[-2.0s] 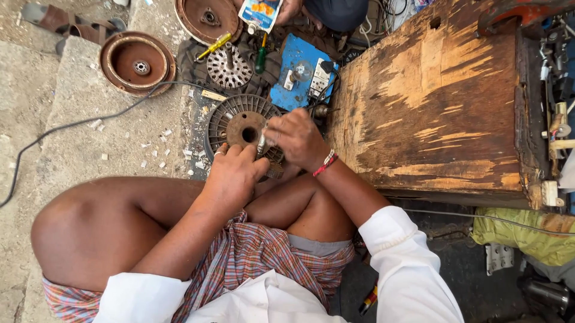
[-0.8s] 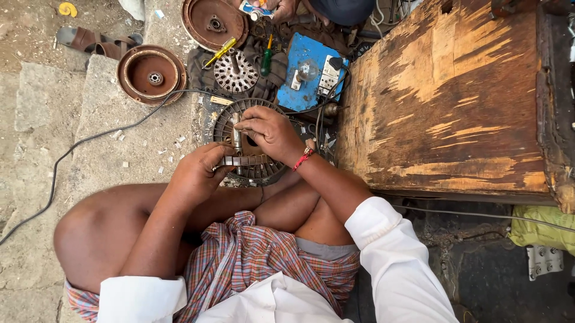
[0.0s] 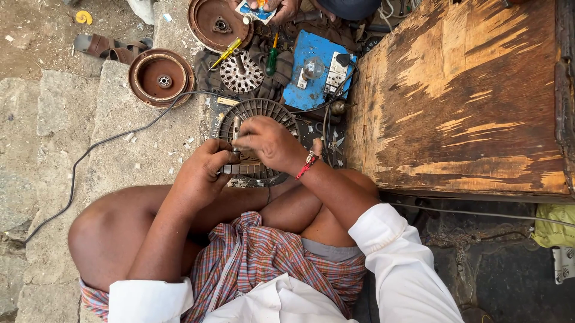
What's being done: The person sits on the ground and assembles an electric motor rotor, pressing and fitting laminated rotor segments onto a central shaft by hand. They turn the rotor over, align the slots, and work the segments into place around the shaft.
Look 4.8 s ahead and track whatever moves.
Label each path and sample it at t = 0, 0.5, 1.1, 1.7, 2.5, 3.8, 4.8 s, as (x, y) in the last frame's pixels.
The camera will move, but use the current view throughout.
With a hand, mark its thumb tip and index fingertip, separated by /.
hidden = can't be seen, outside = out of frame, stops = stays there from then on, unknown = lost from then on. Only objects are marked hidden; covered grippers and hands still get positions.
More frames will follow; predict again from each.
slotted laminated motor rotor with steel shaft: (238, 165) (238, 162) (237, 166) (231, 164) (246, 166) (251, 170) (253, 174)
left hand: (230, 177)/(236, 161) (228, 174)/(236, 159) (228, 176)/(235, 165) (218, 180)/(229, 162) (242, 178)/(241, 166) (244, 183)/(247, 170) (240, 189)/(248, 172)
right hand: (248, 145)/(236, 143) (246, 125)/(240, 119) (253, 127)/(241, 120) (249, 127)/(244, 118) (261, 139)/(249, 140) (263, 144)/(255, 151) (265, 147)/(258, 150)

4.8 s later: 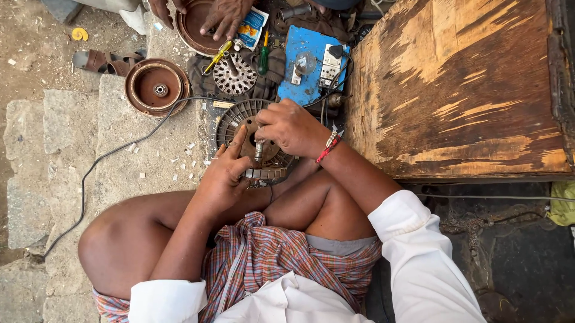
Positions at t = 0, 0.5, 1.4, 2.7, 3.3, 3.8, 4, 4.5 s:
left hand: (246, 184)/(252, 168) (246, 184)/(250, 169) (249, 187)/(255, 171) (263, 190)/(258, 174) (241, 177)/(240, 167) (244, 177)/(246, 165) (243, 176)/(246, 163) (238, 181)/(248, 165)
right hand: (265, 143)/(260, 146) (265, 139)/(256, 143) (278, 120)/(268, 118) (272, 133)/(259, 134) (265, 144)/(246, 145) (271, 132)/(254, 133) (266, 136)/(254, 142) (267, 141)/(253, 145)

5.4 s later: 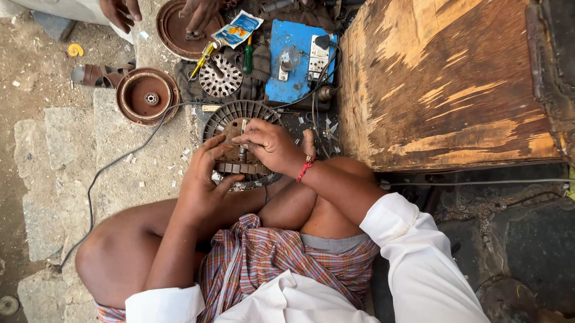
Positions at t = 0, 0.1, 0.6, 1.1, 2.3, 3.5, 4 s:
slotted laminated motor rotor with steel shaft: (242, 165) (239, 169) (233, 172) stops
left hand: (240, 179)/(229, 151) (242, 180)/(237, 158) (231, 182)/(230, 167) (225, 183)/(226, 169) (223, 184)/(226, 168) (217, 185)/(226, 168) (217, 184)/(227, 167)
right hand: (247, 145)/(234, 140) (244, 146)/(231, 142) (250, 142)/(231, 145) (244, 153)/(231, 159) (249, 147)/(233, 156) (246, 165)/(235, 167) (249, 158)/(232, 161)

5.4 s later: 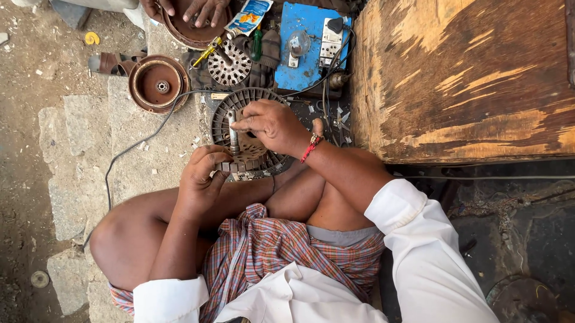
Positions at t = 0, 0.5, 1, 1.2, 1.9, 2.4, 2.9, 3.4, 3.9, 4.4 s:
slotted laminated motor rotor with steel shaft: (236, 163) (235, 159) (237, 160) (236, 164) (230, 159) (218, 149) (207, 148) (183, 153) (179, 162) (183, 167)
left hand: (230, 169)/(228, 158) (228, 165)/(225, 156) (230, 169)/(226, 157) (232, 174)/(227, 161) (223, 169)/(221, 138) (226, 151)/(207, 129) (201, 145)/(205, 124) (172, 148)/(184, 130) (167, 154)/(177, 134) (170, 161)/(176, 140)
right hand: (252, 127)/(234, 128) (254, 140)/(235, 146) (260, 149)/(246, 156) (253, 150)/(237, 156) (259, 137)/(236, 144) (257, 153)/(242, 148) (232, 164)/(226, 162) (205, 164)/(197, 154) (198, 176)/(187, 160) (200, 178)/(195, 160)

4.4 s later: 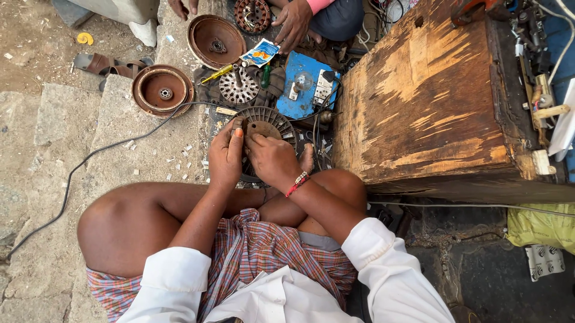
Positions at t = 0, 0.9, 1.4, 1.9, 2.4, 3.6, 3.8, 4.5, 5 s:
left hand: (238, 129)/(238, 117) (251, 133)/(242, 120) (250, 132)/(241, 119) (248, 132)/(241, 118) (245, 130)/(245, 119) (240, 129)/(244, 120) (239, 132)/(240, 119) (239, 134)/(238, 117) (245, 120)/(244, 111)
right hand: (249, 151)/(247, 137) (250, 151)/(255, 144) (249, 151)/(250, 146) (247, 158)/(252, 162) (243, 146)/(246, 144) (248, 144)/(249, 146) (247, 144)/(250, 144) (260, 147)/(261, 145) (256, 134)/(255, 128)

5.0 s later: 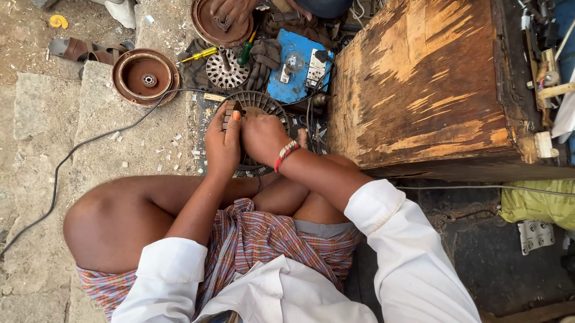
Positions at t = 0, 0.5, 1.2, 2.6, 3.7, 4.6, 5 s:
left hand: (237, 116)/(235, 106) (243, 120)/(238, 106) (246, 123)/(240, 109) (231, 118)/(229, 105) (223, 114)/(228, 101) stops
right hand: (249, 129)/(248, 122) (253, 138)/(253, 137) (251, 141)/(253, 142) (285, 99)/(263, 110) (240, 133)/(238, 125) (245, 142)/(236, 126) (241, 139)/(238, 125)

